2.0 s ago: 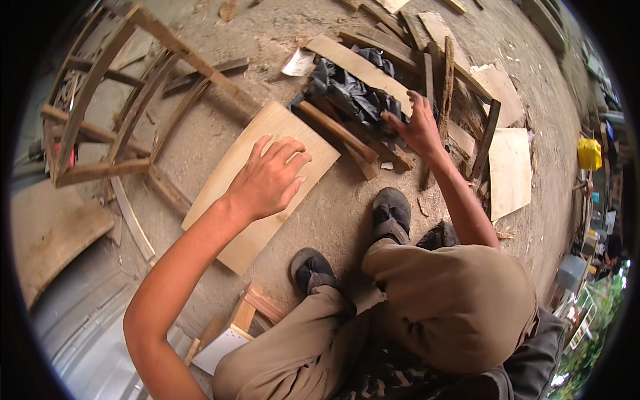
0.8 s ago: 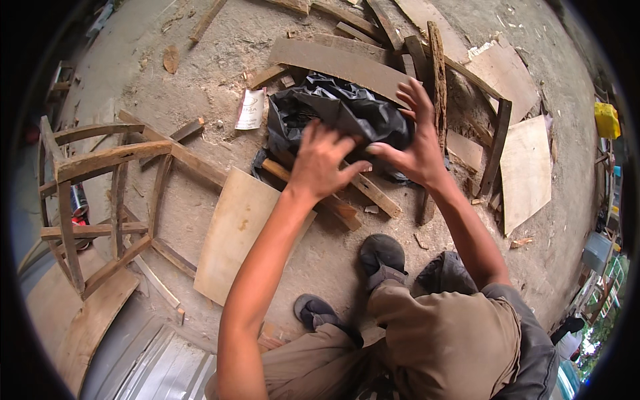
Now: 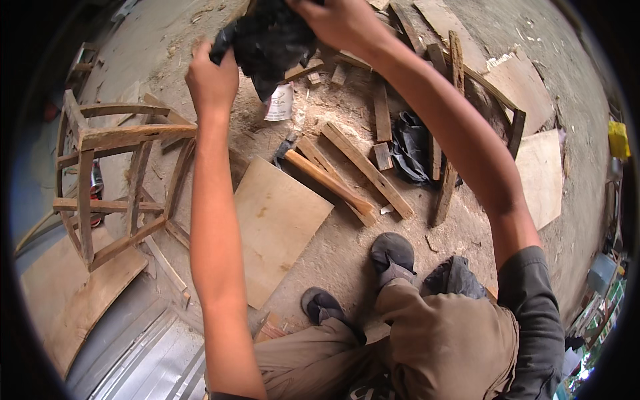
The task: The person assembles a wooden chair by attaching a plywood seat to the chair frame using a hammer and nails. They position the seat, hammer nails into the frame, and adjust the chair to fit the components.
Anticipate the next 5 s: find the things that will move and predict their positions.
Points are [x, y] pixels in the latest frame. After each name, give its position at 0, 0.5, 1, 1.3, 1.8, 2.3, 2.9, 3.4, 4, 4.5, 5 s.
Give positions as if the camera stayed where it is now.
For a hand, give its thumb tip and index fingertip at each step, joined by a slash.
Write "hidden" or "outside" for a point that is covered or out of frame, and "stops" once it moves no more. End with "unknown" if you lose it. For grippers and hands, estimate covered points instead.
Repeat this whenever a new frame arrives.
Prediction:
large black plastic bag: [268, 45] [291, 64] stops
crumpled black plastic bag: [410, 147] [410, 147] [432, 172] [428, 173] [429, 175] [423, 175] stops
small black plastic bag of nails: [450, 277] [450, 277] [450, 277] [450, 277] [450, 277] [450, 277] [450, 277] [450, 277] [457, 281] [405, 251] [455, 253]
long rough wooden stick: [456, 125] [471, 117] [484, 127] [477, 116] [487, 165] stops
left hand: [231, 46]/[223, 46] [429, 173]/[430, 147] [394, 177]/[400, 177] [388, 177]/[394, 175] [400, 187]/[394, 178] [394, 190]/[400, 176] [428, 194]/[431, 180] [463, 356]/[462, 343] [430, 269]/[433, 256] [391, 245]/[406, 234] [425, 234]/[432, 216]
right hand: outside/[295, 4] [439, 167]/[443, 155] [430, 174]/[426, 158] [436, 155]/[435, 140] [421, 211]/[425, 210] [430, 198]/[435, 195] [504, 205]/[504, 199] [495, 377]/[490, 376] [459, 293]/[462, 282] [396, 269]/[430, 252] [486, 268]/[489, 259]

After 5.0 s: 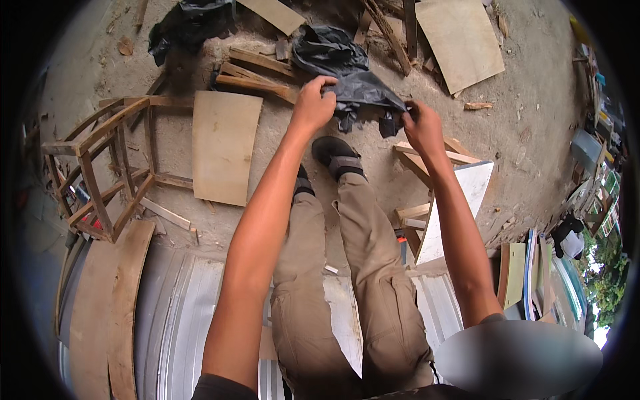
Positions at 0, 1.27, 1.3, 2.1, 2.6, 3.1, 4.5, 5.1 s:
small black plastic bag of nails: [366, 100] [366, 75] [366, 75] [355, 82] [347, 87] stops
claw hammer with wooden handle: [250, 84] [250, 84] [250, 84] [250, 84] [250, 84] [250, 84] [252, 51] [240, 75]
plywood seat panel: [225, 147] [225, 147] [225, 147] [225, 147] [225, 147] [225, 147] [232, 128] [235, 130]
small metal nail: hidden hidden hidden hidden [288, 93] [215, 137] hidden hidden
left hand: [326, 91]/[331, 77] [351, 99]/[353, 95] [352, 97]/[352, 93] [346, 94]/[345, 78] [285, 99]/[285, 89] [213, 141]/[217, 135] [206, 183]/[206, 183] [210, 184]/[212, 184]
right hand: [402, 107]/[405, 100] [370, 96]/[368, 93] [369, 96]/[368, 94] [368, 81]/[363, 76] [291, 92]/[291, 94] [240, 89]/[238, 93] [263, 54]/[259, 45] [245, 91]/[250, 76]

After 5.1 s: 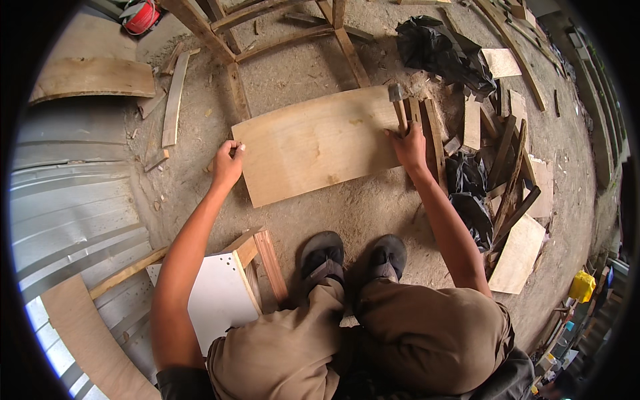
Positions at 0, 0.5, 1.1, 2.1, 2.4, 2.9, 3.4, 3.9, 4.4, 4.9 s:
claw hammer with wooden handle: [402, 118] [403, 113] [343, 151] [394, 141] [398, 141] [396, 142] [397, 138] [392, 104] [391, 105] [398, 137]
small metal nail: hidden hidden hidden [353, 106] [365, 110] [365, 89] stops
left hand: [242, 146]/[240, 149] [240, 148]/[237, 149] [245, 146]/[244, 147] [358, 104]/[356, 106] [367, 111]/[364, 109] [366, 88]/[363, 86] [367, 90]/[365, 87] [367, 91]/[366, 88] [367, 92]/[366, 89] [360, 96]/[362, 86]
right hand: [387, 132]/[403, 129] [384, 127]/[401, 124] [359, 159]/[351, 144] [377, 151]/[381, 145] [381, 146]/[387, 143] [380, 152]/[386, 147] [384, 146]/[387, 143] [383, 109]/[389, 108] [384, 114]/[391, 113] [391, 138]/[393, 137]

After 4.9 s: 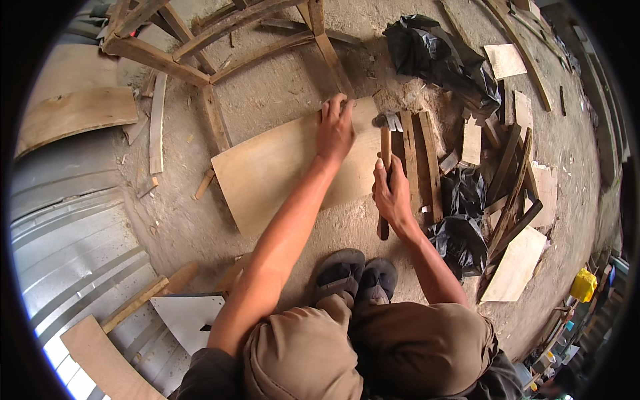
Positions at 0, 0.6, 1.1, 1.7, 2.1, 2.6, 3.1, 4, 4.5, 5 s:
claw hammer with wooden handle: [386, 160] [379, 136] [386, 129] [385, 138] [386, 135] [395, 138] [395, 151] [395, 133] [388, 138] [384, 134]
left hand: [345, 112]/[347, 100] [338, 108]/[333, 108] stops
right hand: [379, 162]/[381, 158] [380, 155]/[368, 160] [384, 153]/[374, 157] [384, 154]/[380, 165] [386, 154]/[379, 170] [389, 163]/[377, 176] [384, 167]/[377, 174] [396, 148]/[388, 170] [387, 155]/[386, 167] [382, 153]/[381, 166]

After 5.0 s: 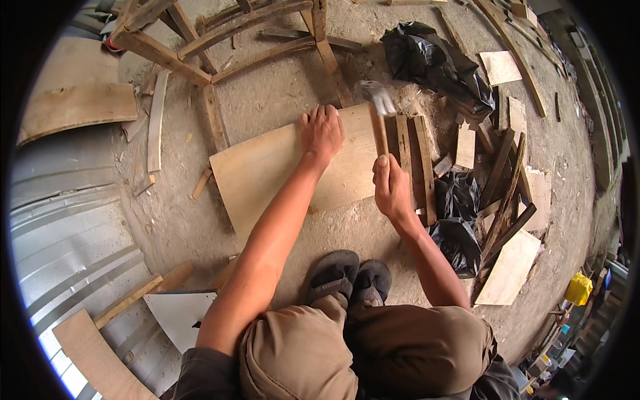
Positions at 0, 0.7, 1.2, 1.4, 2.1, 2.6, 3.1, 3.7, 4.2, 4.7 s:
small black plastic bag of nails: [457, 246] [457, 246] [457, 246] [457, 246] [457, 246] [457, 246] [440, 241] [436, 239] [445, 248] [456, 253]
claw hammer with wooden handle: [381, 138] [384, 141] [417, 172] [421, 177] stops
left hand: [336, 115]/[332, 116] [339, 117]/[335, 115] [362, 203]/[385, 171] [360, 191]/[368, 153] [357, 193]/[365, 157] [365, 193]/[366, 156] [384, 207]/[384, 185] [368, 197]/[381, 184] [372, 192]/[377, 183] [401, 201]/[402, 194]
right hand: [379, 156]/[378, 170] [388, 158]/[388, 176] [414, 193]/[429, 182] [378, 179]/[387, 169] [370, 167]/[379, 166] [388, 181]/[394, 176] [447, 246]/[452, 246] [449, 234]/[450, 232] [466, 241]/[466, 237] [407, 204]/[406, 199]

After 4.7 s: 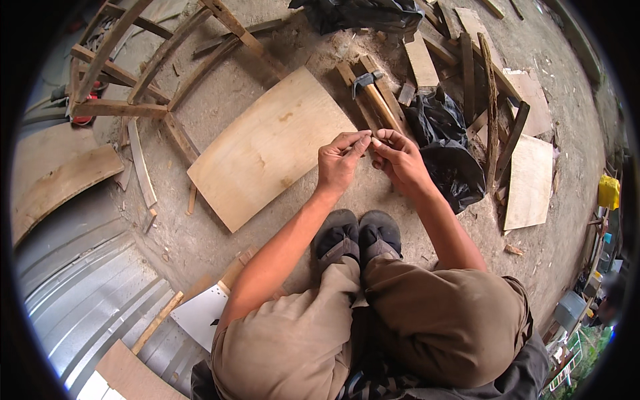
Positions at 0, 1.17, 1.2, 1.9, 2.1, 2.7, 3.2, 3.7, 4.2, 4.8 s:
claw hammer with wooden handle: [380, 105] [382, 108] [382, 109] [381, 107] [383, 105] [365, 148] [382, 149] [368, 152] [361, 158] [372, 156]
small metal nail: [371, 138] [331, 126] [331, 127] [331, 128] [331, 128] [332, 129] [334, 128] [333, 128] [331, 129] hidden
left hand: [367, 140]/[368, 133] [331, 128]/[328, 125] [330, 129]/[328, 125] [332, 131]/[331, 127] [332, 132]/[331, 127] [332, 132]/[331, 131] [333, 132]/[333, 127] [332, 131]/[331, 127] [331, 132]/[329, 131] [319, 127]/[315, 102]
right hand: [375, 140]/[374, 137] [401, 126]/[407, 118] [400, 126]/[407, 118] [390, 128]/[399, 117] [392, 126]/[396, 118] [371, 169]/[372, 171] [376, 171]/[376, 177] [368, 175]/[374, 170] [364, 179]/[370, 173] [369, 181]/[373, 170]

